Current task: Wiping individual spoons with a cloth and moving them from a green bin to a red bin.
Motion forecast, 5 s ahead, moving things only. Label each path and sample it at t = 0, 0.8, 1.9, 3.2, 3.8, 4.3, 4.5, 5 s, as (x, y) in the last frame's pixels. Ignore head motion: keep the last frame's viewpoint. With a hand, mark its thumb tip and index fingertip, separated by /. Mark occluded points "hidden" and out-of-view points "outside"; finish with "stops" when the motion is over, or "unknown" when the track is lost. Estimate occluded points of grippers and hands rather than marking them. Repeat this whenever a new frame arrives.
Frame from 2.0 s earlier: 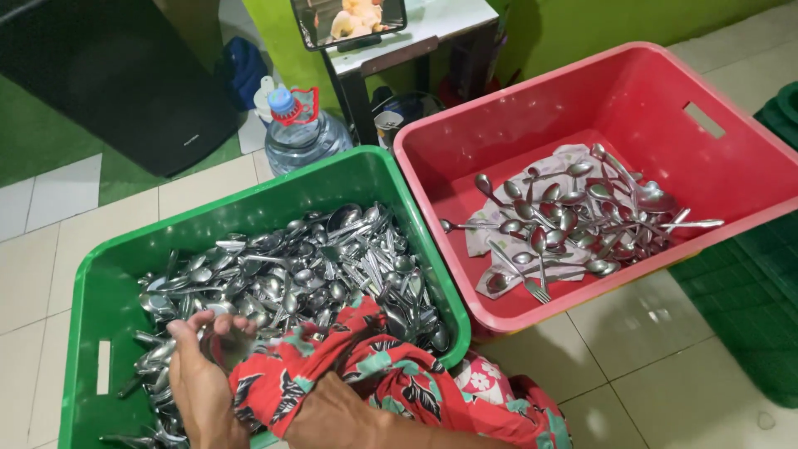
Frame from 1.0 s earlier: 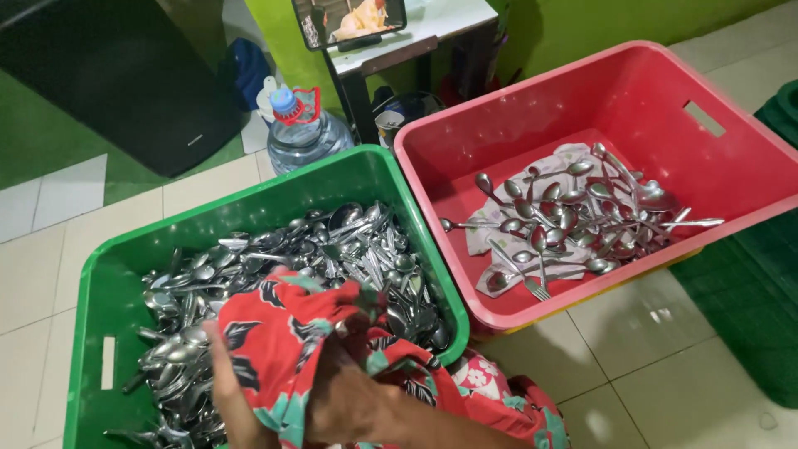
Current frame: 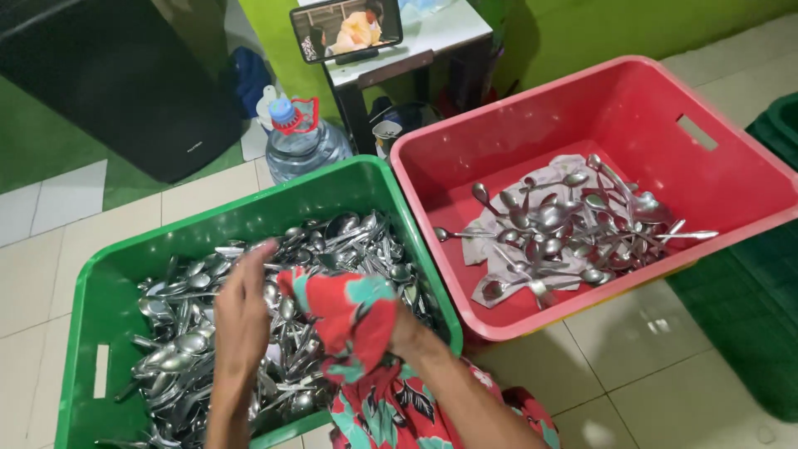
red floral cloth: (368, 349) (316, 370) (337, 357) (395, 343) (396, 316) (390, 320) (389, 329) (370, 365)
metal spoon: hidden hidden hidden hidden hidden (301, 256) (278, 267) (268, 299)
left hand: (259, 258)/(277, 245) (254, 355)/(277, 341) (290, 361)/(307, 385) (364, 332)/(371, 327) (321, 261)/(308, 264) (313, 258)/(308, 260) (273, 270)/(258, 256) (260, 310)/(255, 310)
right hand: (314, 330)/(315, 323) (350, 354)/(351, 343) (345, 290)/(326, 277) (406, 235)/(397, 242) (384, 240)/(399, 236) (376, 248)/(390, 243) (371, 250)/(390, 251) (334, 275)/(337, 264)

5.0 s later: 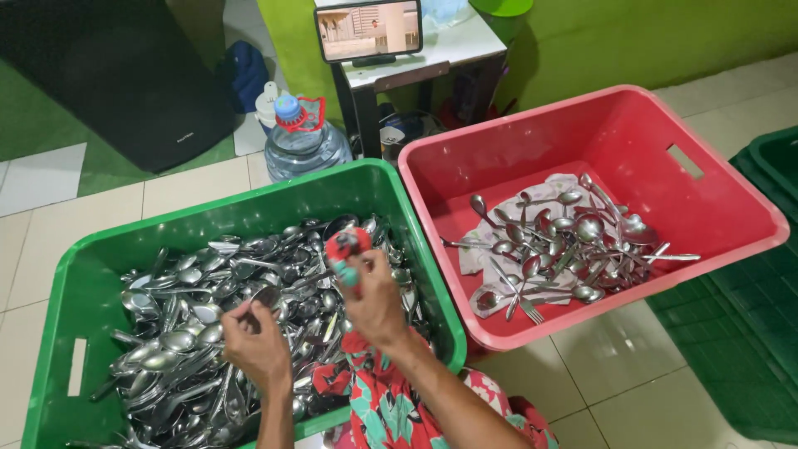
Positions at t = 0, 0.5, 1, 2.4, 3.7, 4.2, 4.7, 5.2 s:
red floral cloth: (372, 368) (381, 382) (375, 374) (380, 391) (361, 390) stops
metal spoon: (268, 296) (271, 304) (286, 305) (287, 312) (272, 296) (275, 295) (273, 295) (261, 297)
left hand: (259, 306)/(255, 307) (256, 305)/(253, 306) (276, 304)/(271, 294) (269, 307)/(269, 301) (293, 306)/(308, 294) (295, 312)/(312, 295) (295, 307)/(308, 293) (280, 308)/(296, 298)
right hand: (340, 275)/(343, 264) (357, 271)/(350, 258) (333, 300)/(362, 323) (325, 339)/(355, 337) (309, 333)/(319, 334) (313, 333)/(316, 329) (308, 332)/(316, 329) (304, 335)/(314, 335)

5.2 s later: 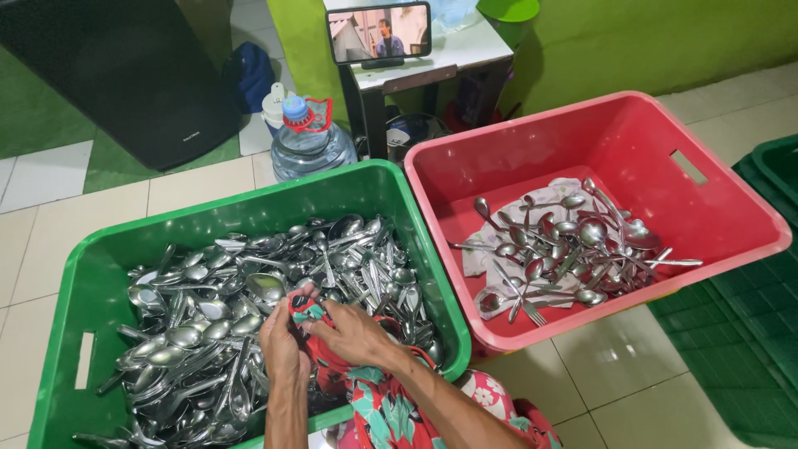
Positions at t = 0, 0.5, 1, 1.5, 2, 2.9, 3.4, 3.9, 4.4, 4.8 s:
red floral cloth: (365, 380) (373, 380) (380, 388) (377, 371) (380, 367) (377, 384) (373, 362) (374, 366) (368, 375) (363, 376)
metal spoon: (268, 289) (244, 294) (328, 302) (334, 306) (340, 305) (327, 315) (311, 287) (325, 278) (302, 309) (274, 319)
left hand: (286, 301)/(301, 291) (264, 311)/(267, 296) (333, 318)/(347, 320) (315, 327)/(321, 306) (329, 340)/(342, 331) (325, 337)/(323, 321) (313, 328)/(292, 313) (313, 306)/(296, 286) (291, 292)/(316, 291) (251, 294)/(275, 282)
right hand: (310, 327)/(319, 327) (331, 314)/(331, 296) (348, 289)/(345, 270) (357, 269)/(356, 241) (361, 271)/(345, 247) (333, 303)/(332, 282) (350, 275)/(354, 267) (333, 301)/(332, 305) (314, 331)/(332, 343) (311, 356)/(334, 358)

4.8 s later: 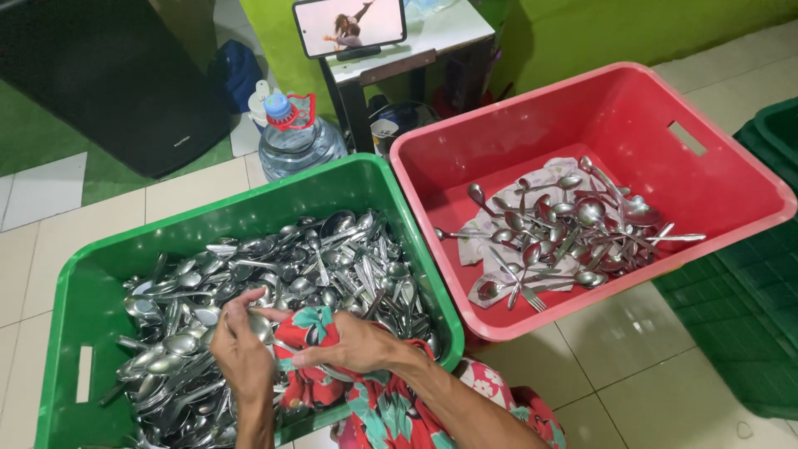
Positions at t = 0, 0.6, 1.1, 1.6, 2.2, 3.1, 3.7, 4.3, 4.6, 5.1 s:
red floral cloth: (355, 380) (369, 379) (367, 386) (368, 391) (369, 391) (369, 391) (370, 378) (373, 375) (368, 369) (372, 379)
metal spoon: (262, 328) (255, 339) (278, 296) (278, 303) (267, 304) (267, 310) (302, 282) (325, 298) (329, 304) (314, 308)
left hand: (236, 304)/(262, 289) (193, 264)/(244, 267) (257, 274)/(282, 262) (255, 279)/(276, 284) (236, 283)/(261, 284) (222, 288)/(255, 271) (299, 294)/(321, 300) (318, 319)/(336, 308) (320, 319)/(333, 311) (318, 325)/(320, 310)
right hand: (301, 363)/(324, 363) (328, 293)/(333, 319) (303, 333)/(287, 304) (294, 349)/(301, 320) (307, 366)/(320, 350) (308, 355)/(324, 349) (329, 293)/(322, 274) (346, 291)/(341, 262) (340, 286)/(344, 262) (321, 302)/(308, 287)

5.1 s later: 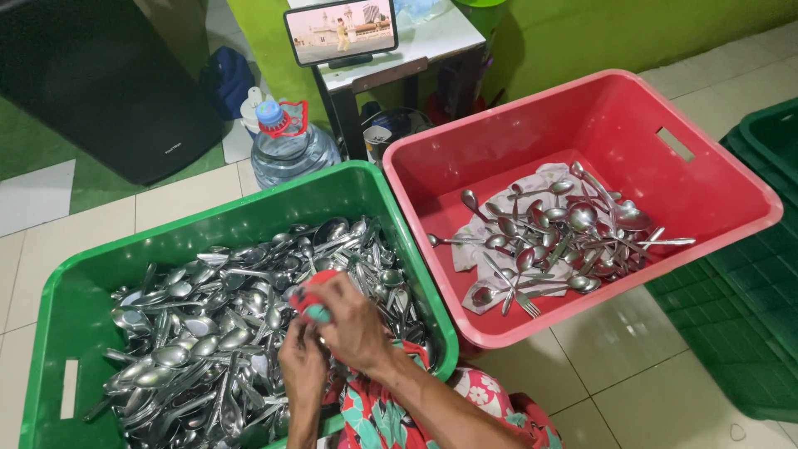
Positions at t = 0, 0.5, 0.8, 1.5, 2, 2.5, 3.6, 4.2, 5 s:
red floral cloth: (368, 387) (366, 379) (372, 389) (368, 363) (368, 365) (351, 356) (355, 374) stops
metal spoon: (309, 314) (315, 298) (326, 322) (322, 296) (340, 245) (302, 261) hidden (295, 271) (297, 264)
left hand: (313, 332)/(315, 317) (315, 330)/(307, 309) (330, 332)/(332, 318) (332, 313)/(335, 312) (345, 314)/(355, 320) (280, 261)/(288, 254) (285, 259)/(307, 250) (300, 271)/(304, 268) (293, 261)/(309, 258)
right hand: (315, 309)/(302, 294) (326, 289)/(323, 262) (340, 293)/(329, 281) (331, 277)/(325, 294) (342, 266)/(347, 275) (310, 288)/(319, 300) (306, 308)/(296, 293) (308, 309)/(304, 292) (318, 312)/(328, 310)

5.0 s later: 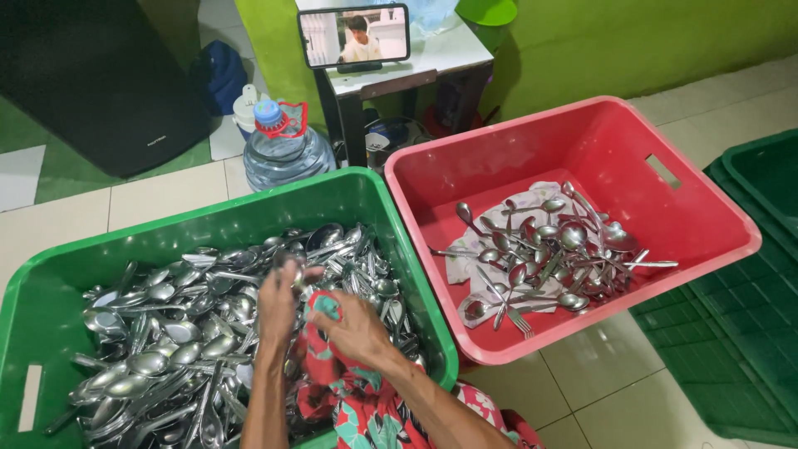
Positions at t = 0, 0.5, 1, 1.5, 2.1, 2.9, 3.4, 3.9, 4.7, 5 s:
red floral cloth: (353, 380) (352, 375) (349, 379) (360, 368) (372, 376) (349, 391) (355, 377) (360, 403) (400, 349) (397, 343)
metal spoon: (292, 268) (299, 259) (283, 260) (321, 271) (344, 291) (278, 314) (242, 319) (466, 205) hidden hidden
left hand: (288, 265)/(304, 262) (317, 265)/(333, 286) (295, 268)/(323, 277) (320, 289)/(330, 296) (335, 312)/(339, 308) (262, 287)/(275, 274) (198, 292)/(221, 299) (313, 222)/(330, 196) (229, 298)/(233, 288) (284, 295)/(286, 297)
right hand: (313, 318)/(323, 316) (320, 308)/(327, 306) (315, 314)/(323, 316) (324, 281)/(332, 264) (366, 259)/(359, 249) (302, 347)/(319, 359) (297, 374)/(270, 337) (303, 365)/(310, 363) (444, 238)/(444, 239) (437, 232)/(439, 233)

